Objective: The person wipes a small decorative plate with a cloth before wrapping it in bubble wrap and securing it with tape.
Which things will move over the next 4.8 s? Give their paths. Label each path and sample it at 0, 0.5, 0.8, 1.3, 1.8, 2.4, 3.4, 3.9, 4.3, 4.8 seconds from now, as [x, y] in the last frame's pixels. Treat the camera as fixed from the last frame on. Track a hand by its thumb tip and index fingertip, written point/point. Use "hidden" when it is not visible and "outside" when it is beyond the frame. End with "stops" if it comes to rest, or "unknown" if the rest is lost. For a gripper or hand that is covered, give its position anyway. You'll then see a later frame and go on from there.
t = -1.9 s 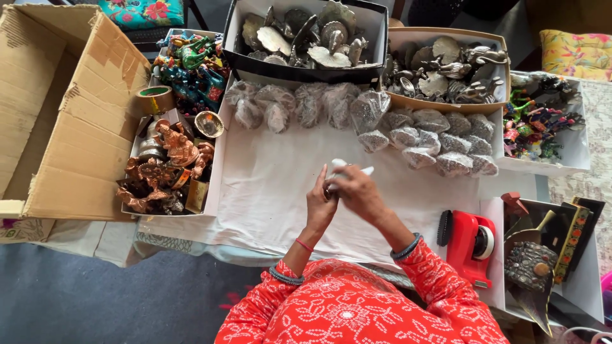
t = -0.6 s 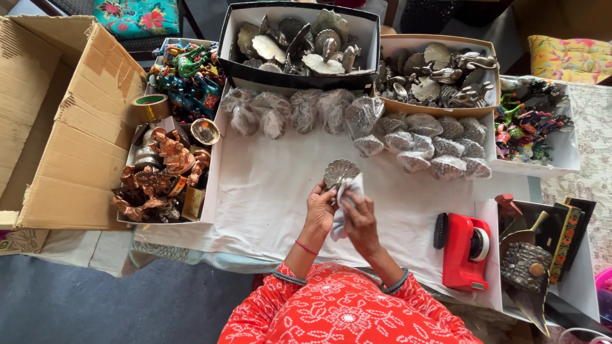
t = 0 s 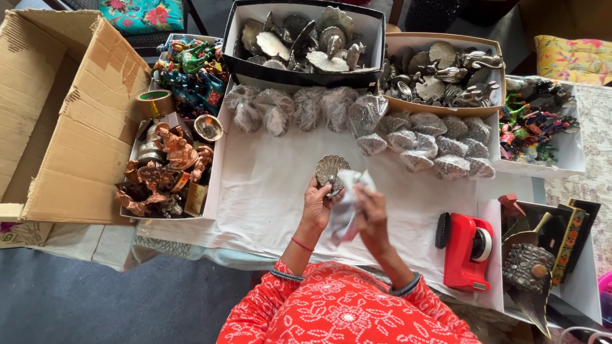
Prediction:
small scalloped metal plate ornament: [332, 172] [323, 175] [336, 178] [330, 178] [334, 178] [322, 169] [321, 172] [328, 171] [340, 174] [321, 164]
white wiping cloth: [348, 204] [333, 211] [356, 174] [346, 170] [359, 175] [331, 190] [338, 186] [344, 198] [338, 226] [338, 210]
left hand: [330, 184]/[327, 170] [319, 184]/[316, 172] [334, 193]/[332, 174] [334, 196]/[334, 179] [324, 176]/[336, 179] [311, 175]/[321, 171] [311, 173]/[318, 165] [317, 173]/[324, 165] [325, 175]/[335, 166] [312, 166]/[316, 156]
right hand: [357, 209]/[353, 193] [337, 213]/[333, 202] [360, 174]/[355, 163] [347, 176]/[345, 160] [365, 177]/[363, 162] [334, 212]/[326, 198] [334, 200]/[333, 184] [344, 208]/[339, 192] [351, 200]/[341, 191] [356, 212]/[349, 195]

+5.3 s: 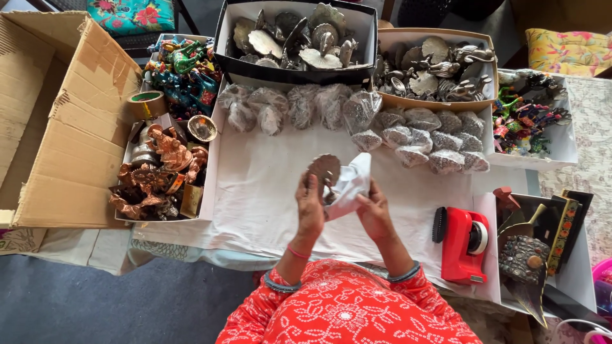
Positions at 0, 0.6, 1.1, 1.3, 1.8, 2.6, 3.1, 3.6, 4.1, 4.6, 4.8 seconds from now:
small scalloped metal plate ornament: [324, 173] [347, 187] [332, 191] [340, 195] [340, 192] [345, 180] stops
white wiping cloth: [350, 186] [341, 229] [414, 210] [422, 211] [432, 231] stops
bubble wrap sheet: hidden hidden hidden hidden hidden hidden hidden hidden [485, 333] [389, 227] [386, 206]
left hand: [312, 176]/[320, 166] [335, 182]/[341, 177] [320, 186]/[327, 185] [329, 190]/[335, 192] [321, 196]/[320, 185] [329, 196]/[324, 181] [317, 213]/[322, 211] [317, 217]/[321, 214] [368, 226]/[370, 226] [400, 226]/[413, 221] [364, 199]/[387, 200]
right hand: [359, 197]/[358, 175] [341, 207]/[339, 198] [396, 220]/[413, 205] [402, 220]/[422, 199] [353, 194]/[350, 191] [374, 216]/[376, 209] [474, 337]/outside [508, 333]/[515, 337] outside [447, 231]/[438, 234] [445, 207]/[435, 211]

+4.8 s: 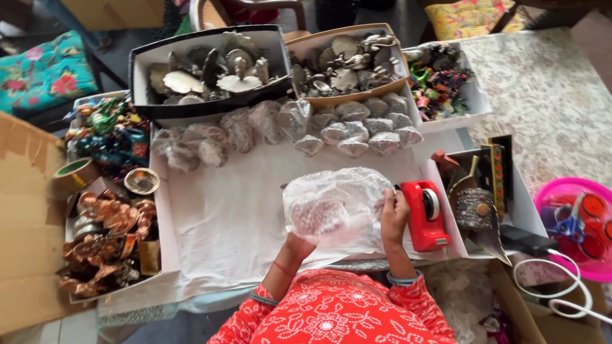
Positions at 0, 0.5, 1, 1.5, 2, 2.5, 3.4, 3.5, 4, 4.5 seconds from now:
bubble wrap sheet: [337, 205] [298, 190] [306, 188] [309, 199] [304, 220] [295, 196] [292, 197] [293, 197] [290, 193] [296, 192]
left hand: [312, 205]/[336, 200] [300, 220]/[295, 202] [279, 215]/[286, 206] [251, 221]/[251, 213] [267, 256]/[251, 236] [256, 223]/[245, 197] [292, 207]/[290, 179] [292, 207]/[289, 179] [291, 204]/[282, 180] [290, 197]/[290, 187]
right hand: [389, 190]/[382, 196] [332, 199]/[334, 195] [352, 183]/[352, 188] [361, 200]/[362, 202] [337, 217]/[339, 201] [329, 199]/[334, 180] [334, 193]/[346, 175] [328, 192]/[335, 177] [291, 202]/[295, 173] [300, 199]/[300, 168]

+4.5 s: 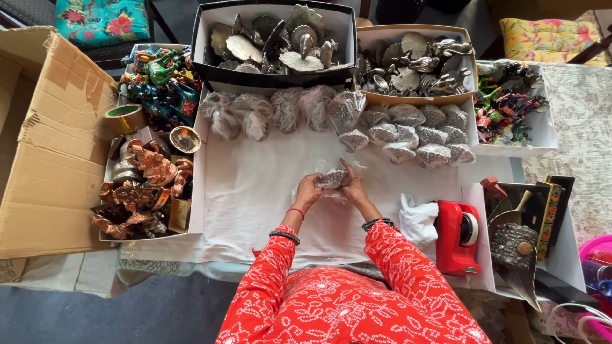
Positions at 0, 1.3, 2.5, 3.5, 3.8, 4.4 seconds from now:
small scalloped metal plate ornament: [332, 179] [337, 185] [346, 183] [335, 190] [337, 191] [345, 186]
bubble wrap sheet: [331, 181] [334, 181] [337, 181] [335, 185] [337, 186] [347, 180]
left hand: [323, 184]/[325, 174] [325, 186]/[328, 175] [352, 211]/[344, 183] [325, 189]/[326, 173] [327, 189]/[328, 173] [343, 200]/[339, 186]
right hand: [334, 188]/[341, 157] [331, 191]/[336, 178] [357, 181]/[355, 172] [349, 187]/[346, 175] [351, 187]/[344, 176] [342, 194]/[356, 177]

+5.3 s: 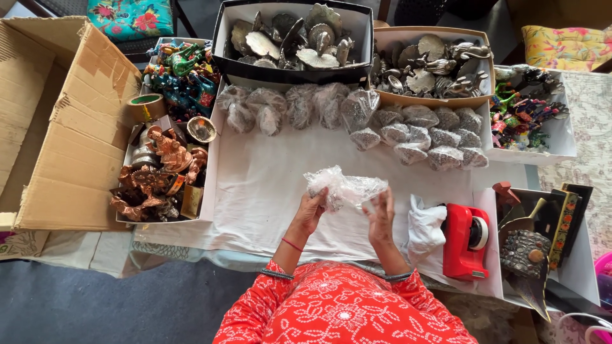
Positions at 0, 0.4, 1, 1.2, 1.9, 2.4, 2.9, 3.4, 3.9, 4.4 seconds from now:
small scalloped metal plate ornament: [325, 190] [324, 194] [328, 190] [330, 191] [335, 189] [329, 189] [337, 191] [338, 190] [330, 190] [330, 187]
bubble wrap sheet: [344, 189] [343, 191] [328, 194] [330, 194] [335, 194] [348, 194] [349, 193] [347, 191] stops
left hand: [325, 188]/[329, 183] [326, 191]/[327, 183] [328, 198]/[329, 185] [330, 200]/[331, 187] [332, 200]/[334, 186] [329, 197]/[333, 185] [340, 198]/[340, 183] [340, 200]/[341, 187] [331, 198]/[333, 185] [337, 197]/[334, 183]
right hand: [385, 194]/[389, 186] [387, 196]/[398, 182] [334, 206]/[333, 195] [337, 202]/[338, 194] [338, 208]/[336, 196] [395, 188]/[397, 168] [369, 198]/[366, 179] [346, 191]/[361, 167] [351, 209]/[343, 202] [361, 190]/[387, 157]

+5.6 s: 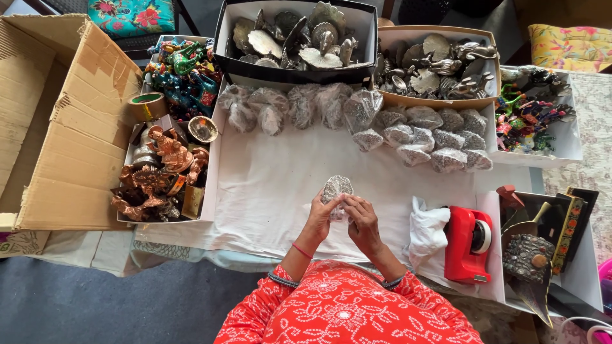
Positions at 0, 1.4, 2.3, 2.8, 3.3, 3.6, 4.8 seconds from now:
small scalloped metal plate ornament: [337, 191] [337, 192] [324, 186] [324, 185] [328, 186] [330, 189] [335, 193]
left hand: [341, 196]/[339, 186] [338, 197]/[341, 189] [327, 189]/[326, 180] [321, 183]/[326, 180] [332, 186]/[332, 181] [331, 188]/[333, 184] [335, 192]/[336, 187]
right hand: [354, 217]/[343, 204] [352, 208]/[363, 180] [398, 188]/[396, 187] [368, 206]/[373, 193] [369, 198]/[367, 187] [372, 188]/[377, 180] [354, 215]/[343, 209]

